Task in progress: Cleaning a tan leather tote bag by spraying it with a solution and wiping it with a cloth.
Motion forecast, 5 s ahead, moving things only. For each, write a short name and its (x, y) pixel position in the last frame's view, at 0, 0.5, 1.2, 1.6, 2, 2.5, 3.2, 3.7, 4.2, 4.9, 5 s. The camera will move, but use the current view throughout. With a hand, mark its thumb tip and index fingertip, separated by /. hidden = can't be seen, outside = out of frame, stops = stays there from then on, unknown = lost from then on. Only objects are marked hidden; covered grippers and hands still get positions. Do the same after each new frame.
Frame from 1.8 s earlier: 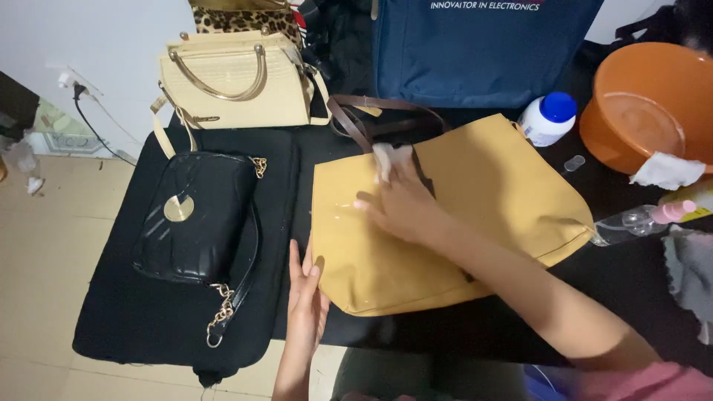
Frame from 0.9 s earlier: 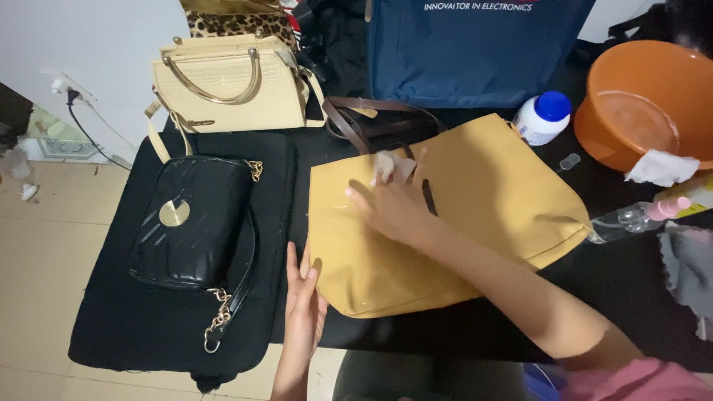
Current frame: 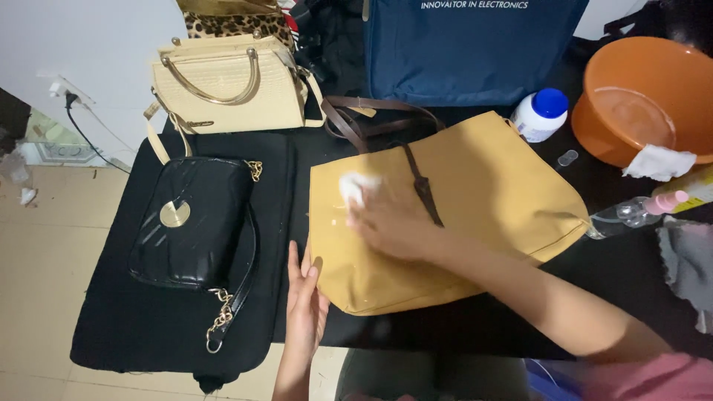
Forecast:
tan leather tote bag: (440, 218) (440, 218) (440, 218) (440, 218) (440, 218) (441, 216) (433, 218) (395, 233) (422, 196) (478, 221) (484, 223)
small white wiping cloth: (358, 188) (355, 192) (365, 207) (318, 195) (336, 173) (396, 284) (504, 306) (501, 271) (551, 171) (548, 283) (489, 284)
left hand: (313, 269)/(293, 243) (314, 270)/(293, 244) (313, 268)/(293, 243) (298, 268)/(293, 242) (299, 269)/(294, 242) (307, 255)/(287, 235) (342, 239)/(335, 216) (338, 313)/(323, 278) (394, 299)/(400, 268) (540, 361)/(559, 375) (498, 370)/(499, 383)
right hand: (351, 221)/(347, 202) (360, 215)/(350, 205) (376, 207)/(361, 213) (326, 221)/(314, 206) (339, 201)/(331, 177) (417, 277)/(394, 288) (551, 291)/(510, 292) (496, 251)/(492, 264) (536, 178)/(544, 167) (508, 334)/(520, 295) (476, 332)/(474, 290)

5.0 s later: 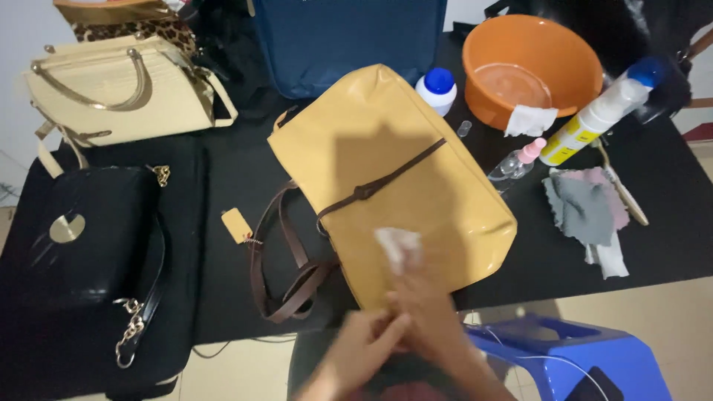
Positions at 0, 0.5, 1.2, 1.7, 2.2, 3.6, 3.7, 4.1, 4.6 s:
small white wiping cloth: (399, 247) (371, 209) (405, 231) (460, 204) (454, 188) (322, 209) (326, 231) (354, 245) (356, 259)
left hand: (408, 323)/(413, 336) (333, 278)/(330, 250) (330, 255)/(329, 245) (330, 260)/(329, 245) (331, 258)/(331, 245) (375, 331)/(331, 253) (375, 332)/(327, 249) (374, 327)/(327, 248) (357, 312)/(329, 246)
right hand: (392, 294)/(387, 255) (351, 252)/(354, 210) (403, 244)/(417, 264) (432, 242)/(440, 209) (425, 215)/(431, 206) (329, 247)/(317, 211) (331, 281)/(311, 238) (364, 290)/(349, 251) (341, 319)/(340, 264)

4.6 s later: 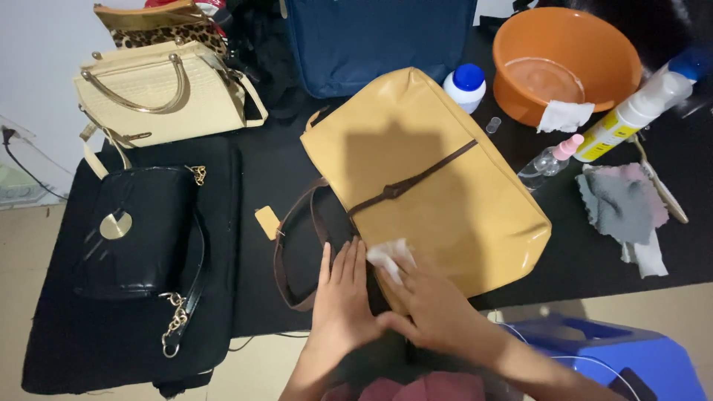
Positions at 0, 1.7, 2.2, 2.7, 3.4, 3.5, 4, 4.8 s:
small white wiping cloth: (390, 257) (412, 284) (478, 228) (532, 224) (570, 224) (558, 239) (494, 254) (430, 245)
left hand: (389, 309)/(362, 244) (415, 291)/(383, 233) (435, 304)/(383, 232) (440, 303)/(385, 231) (440, 301)/(387, 231) (440, 303)/(385, 232) (439, 304)/(385, 232) (431, 302)/(384, 233)
right hand: (376, 315)/(374, 262) (425, 349)/(409, 294) (472, 280)/(463, 234) (524, 273)/(517, 233) (536, 243)/(559, 225) (522, 254)/(544, 235) (471, 296)/(484, 253) (427, 292)/(419, 257)

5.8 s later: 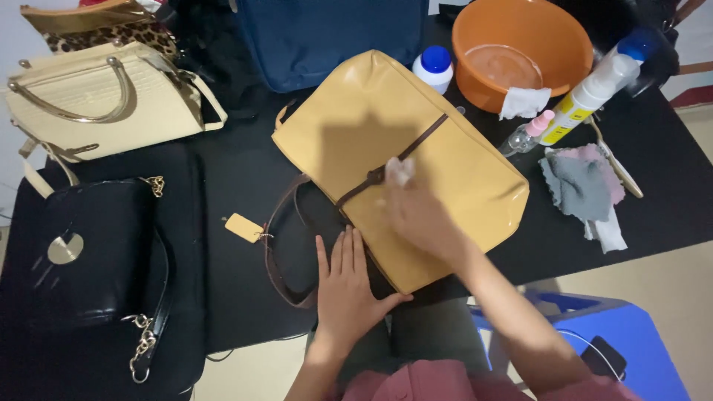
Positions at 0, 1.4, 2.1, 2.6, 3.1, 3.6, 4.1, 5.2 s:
small white wiping cloth: (399, 172) (397, 207) (394, 182) (366, 231) (365, 210) (393, 184) (365, 198) (361, 213)
left hand: (416, 295)/(357, 231) (414, 296)/(359, 232) (415, 296)/(359, 233) (385, 279)/(360, 236) (413, 290)/(357, 229) stops
right hand: (384, 203)/(395, 163) (405, 206)/(384, 206) (380, 220)/(381, 185) (357, 282)/(349, 234) (359, 253)/(344, 221) (379, 214)/(376, 186) (368, 230)/(354, 217) (365, 234)/(355, 219)

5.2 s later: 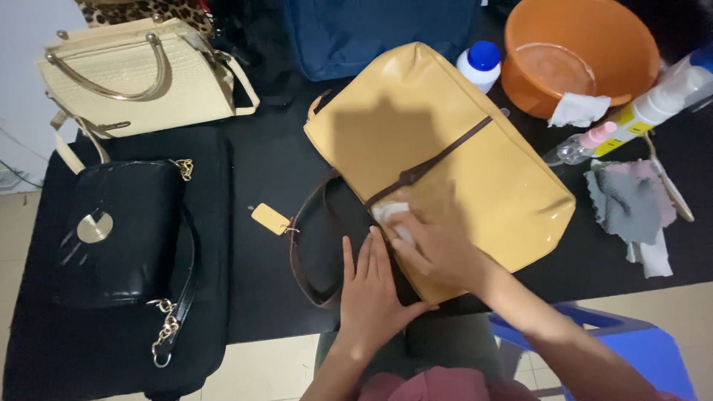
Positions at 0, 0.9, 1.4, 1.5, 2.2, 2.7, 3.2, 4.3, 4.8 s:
small white wiping cloth: (393, 218) (430, 191) (512, 143) (494, 138) (517, 244) (425, 195) (437, 283) (607, 229) (604, 227)
right hand: (397, 240)/(387, 224) (414, 241)/(421, 186) (470, 177)/(498, 141) (452, 169)/(480, 141) (481, 291)/(490, 236) (392, 243)/(403, 194) (446, 336)/(418, 290) (613, 259)/(575, 237) (552, 158)/(569, 148)

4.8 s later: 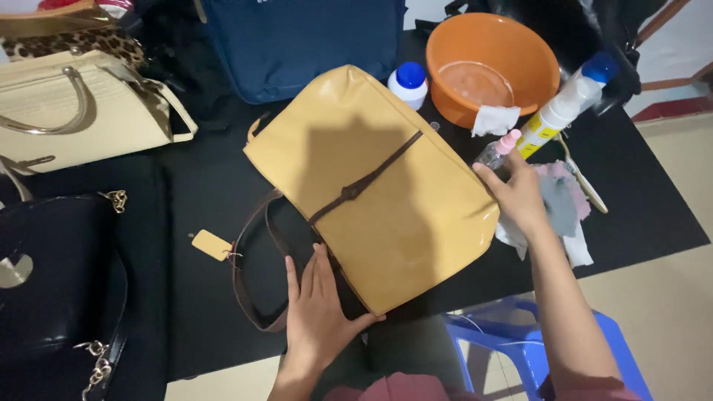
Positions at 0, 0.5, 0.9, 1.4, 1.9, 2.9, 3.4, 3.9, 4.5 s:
clear spray bottle with pink nozzle: (496, 151) (499, 206) (466, 230) (435, 242) (372, 238) (417, 199) (441, 179) (456, 170) (487, 182)
right hand: (477, 165)/(492, 155) (510, 205)/(491, 189) (486, 204)/(444, 202) (419, 221)/(413, 213) (365, 240)/(349, 225) (401, 196)/(392, 174) (428, 182)/(418, 153) (442, 170)/(438, 147) (468, 182)/(466, 157)

